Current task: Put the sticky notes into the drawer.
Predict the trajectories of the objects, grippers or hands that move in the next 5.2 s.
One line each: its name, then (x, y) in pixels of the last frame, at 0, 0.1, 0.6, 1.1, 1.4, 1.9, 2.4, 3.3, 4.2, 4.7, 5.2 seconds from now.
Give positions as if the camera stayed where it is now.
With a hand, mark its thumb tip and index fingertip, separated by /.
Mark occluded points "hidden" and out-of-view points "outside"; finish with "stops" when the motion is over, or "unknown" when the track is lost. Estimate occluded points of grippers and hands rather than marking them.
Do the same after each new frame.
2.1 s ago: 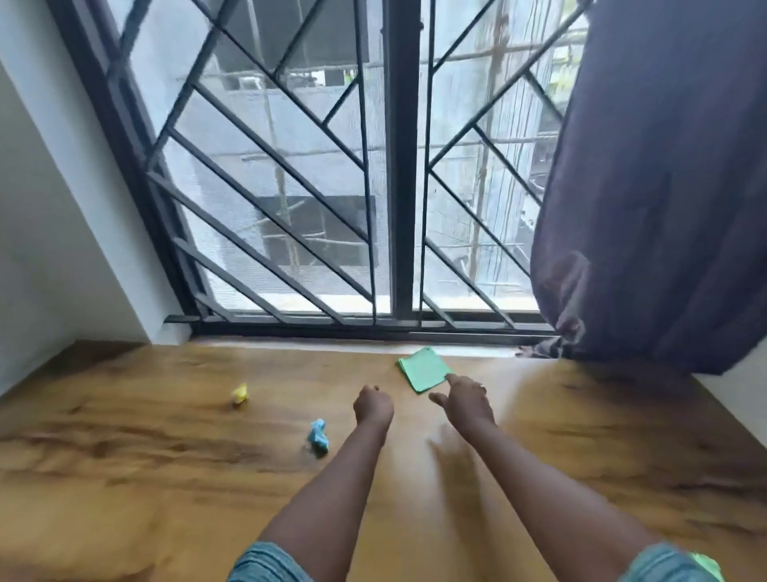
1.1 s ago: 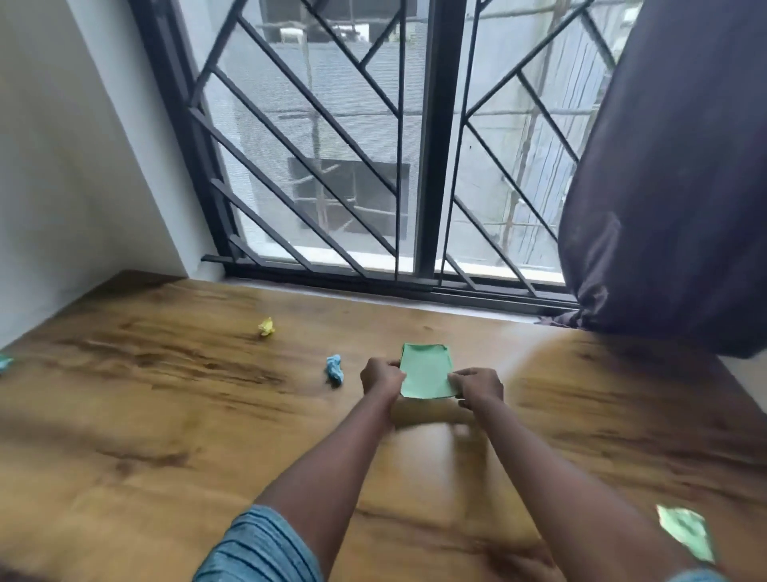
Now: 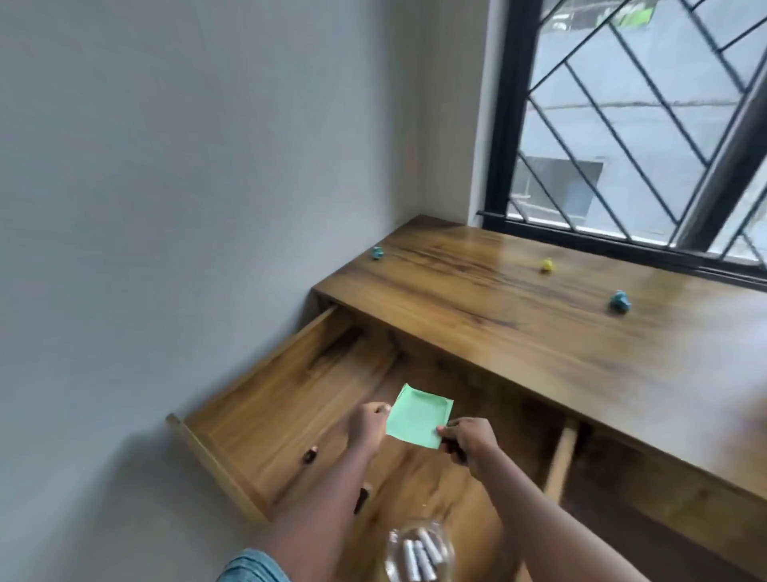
thin green sticky note pad: (418, 416) (377, 417) (271, 421) (256, 417) (245, 418) (237, 425) (237, 425) (237, 425) hidden hidden hidden
wooden drawer: (383, 456) (383, 456) (383, 456) (383, 456) (383, 456) (366, 460) (381, 439) (424, 384) (439, 367) (437, 366) (473, 361)
left hand: (385, 407)/(394, 412) (341, 408)/(345, 409) (243, 408)/(248, 407) (236, 409)/(240, 405) (235, 408)/(239, 404) (193, 448)/(167, 437) (239, 411)/(210, 408) (354, 338)/(358, 355) (394, 317)/(389, 329) (397, 312)/(380, 308) (509, 288)/(509, 282)
right hand: (437, 441)/(440, 439) (395, 439)/(399, 440) (293, 440)/(292, 443) (279, 445)/(278, 449) (257, 448)/(258, 448) (240, 523)/(229, 481) (291, 527)/(278, 497) (410, 447)/(399, 424) (421, 381)/(425, 354) (429, 381)/(420, 382) (542, 352)/(542, 354)

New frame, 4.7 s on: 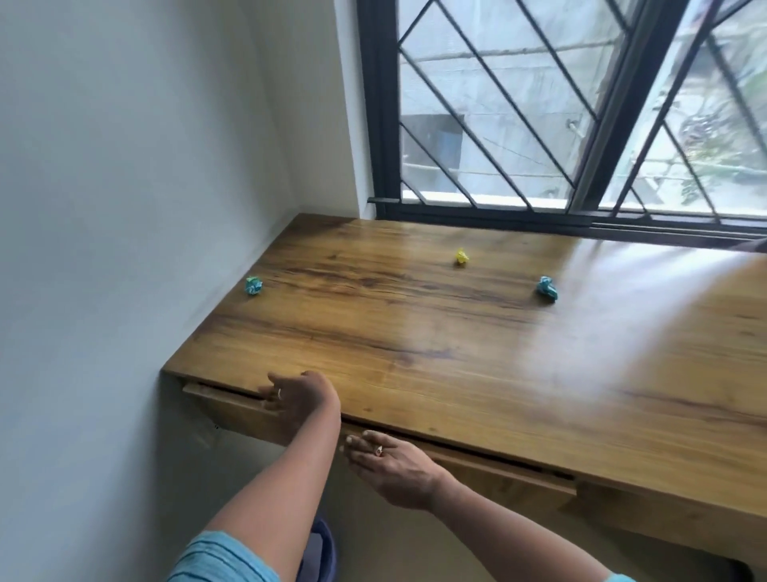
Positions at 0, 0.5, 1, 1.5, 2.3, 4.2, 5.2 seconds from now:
wooden drawer: (372, 450) (293, 430) stops
crumpled blue paper: (546, 289) (546, 289) (546, 289) (512, 302) (451, 323) outside hidden
crumpled green paper: hidden outside outside outside (519, 294) (279, 578) hidden
left hand: (298, 381)/(272, 379) (433, 310)/(430, 299) (551, 298)/(510, 276) (544, 285)/(538, 275) (464, 323)/(448, 302) outside (166, 448)/(164, 429)
right hand: (365, 472)/(354, 470) (493, 392)/(491, 390) outside outside (502, 316)/(500, 311) (308, 550)/(307, 542) (214, 433)/(201, 431)

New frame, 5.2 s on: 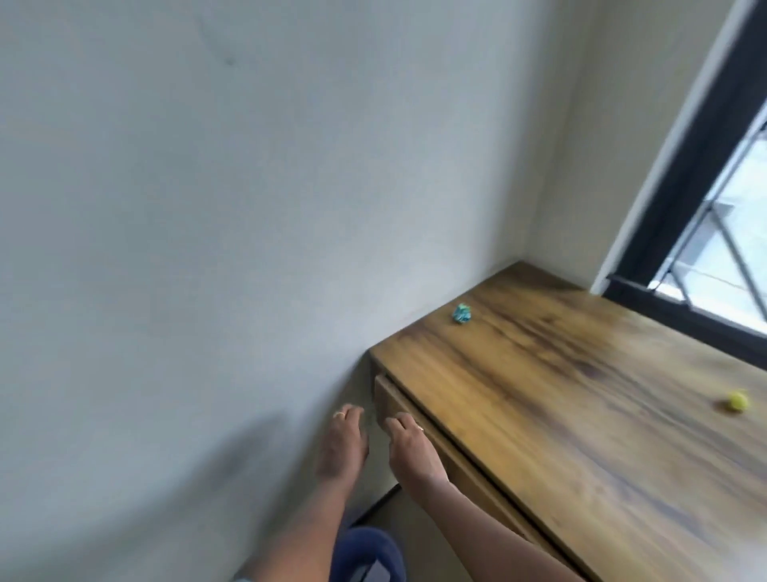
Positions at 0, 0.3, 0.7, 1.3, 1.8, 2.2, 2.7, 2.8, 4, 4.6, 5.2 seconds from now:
crumpled teal paper: (461, 314) (461, 314) (461, 314) (466, 322) (470, 328) (407, 391) (338, 546) (344, 572) hidden hidden hidden
crumpled yellow paper: (737, 402) (737, 402) (737, 402) hidden hidden hidden (365, 531) (369, 548) hidden hidden hidden
left hand: (357, 424)/(358, 404) (416, 361)/(416, 343) (456, 334)/(440, 307) (479, 316)/(470, 301) (481, 333)/(472, 317) (421, 390)/(411, 390) (347, 542)/(340, 540) (354, 560)/(350, 567) outside outside outside
right hand: (398, 438)/(385, 426) (492, 391)/(479, 377) (647, 393)/(633, 375) (732, 394)/(717, 383) (617, 372)/(608, 368) (431, 397)/(428, 402) (366, 525)/(359, 520) (371, 539)/(364, 543) outside outside outside

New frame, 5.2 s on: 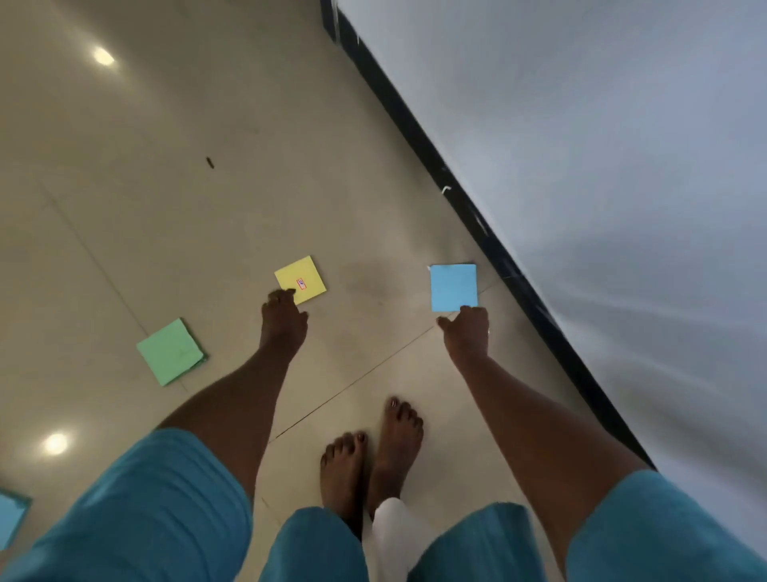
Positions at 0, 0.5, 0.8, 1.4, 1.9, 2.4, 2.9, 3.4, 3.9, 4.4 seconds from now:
yellow sticky note pad: (301, 280) (307, 282) (314, 294) (484, 475) hidden hidden hidden hidden hidden hidden
blue sticky note pad: (454, 287) (445, 286) (444, 295) (654, 510) hidden hidden hidden hidden hidden hidden
left hand: (303, 316)/(286, 291) (309, 308)/(283, 270) (307, 302)/(292, 291) (489, 495)/(453, 463) unknown
right hand: (439, 319)/(457, 319) (436, 299)/(472, 297) (448, 305)/(459, 307) outside/(735, 526) unknown

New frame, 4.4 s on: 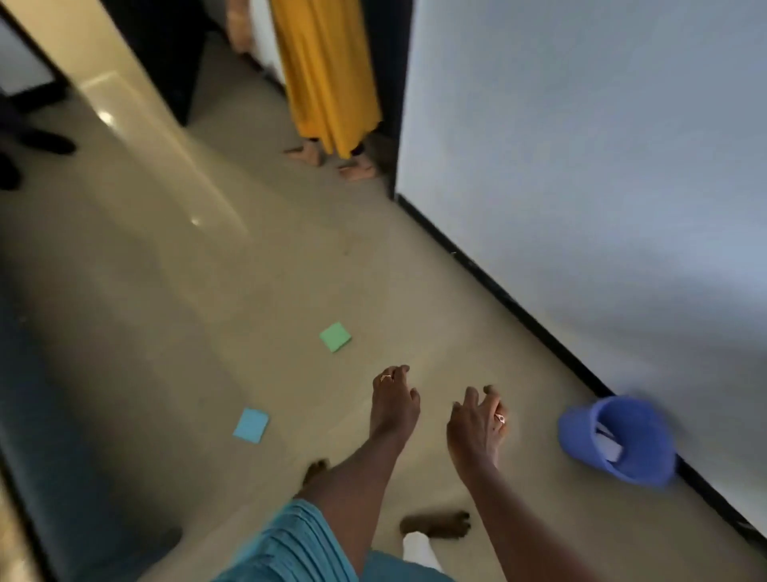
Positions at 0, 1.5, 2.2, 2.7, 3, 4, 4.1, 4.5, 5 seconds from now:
blue sticky note pad: (251, 425) (258, 421) (322, 364) (470, 369) (603, 397) outside outside outside outside
thick green sticky note pad: (336, 336) (337, 341) (377, 359) (509, 409) (612, 462) outside outside outside outside
left hand: (411, 385)/(406, 363) (257, 428)/(239, 433) (316, 376)/(314, 369) (452, 373)/(452, 360) (573, 390)/(574, 376) outside outside outside outside
right hand: (460, 405)/(467, 395) (333, 344)/(353, 340) (381, 368)/(383, 366) (507, 426)/(513, 421) (606, 482)/(611, 479) outside outside outside outside

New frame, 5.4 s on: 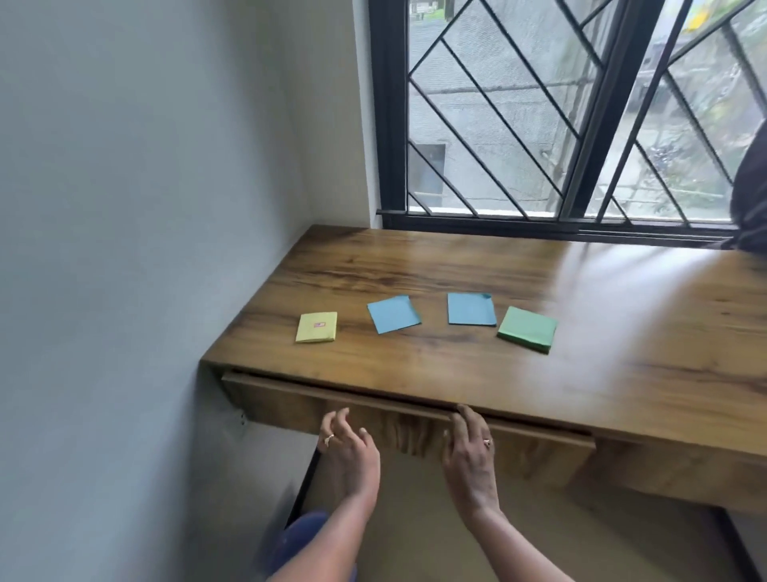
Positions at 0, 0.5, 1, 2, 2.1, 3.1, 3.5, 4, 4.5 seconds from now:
wooden drawer: (401, 426) (403, 431) (403, 440) (393, 493) (391, 499) (371, 518) (387, 499) stops
left hand: (365, 442)/(353, 421) (374, 467)/(382, 395) (385, 435)/(380, 437) outside outside outside (270, 559)/(264, 574) (313, 353)/(278, 354) (336, 331)/(288, 311)
right hand: (453, 434)/(453, 424) (414, 437)/(406, 416) (394, 446)/(395, 440) outside outside outside outside (386, 355)/(404, 348) (375, 324)/(406, 312)

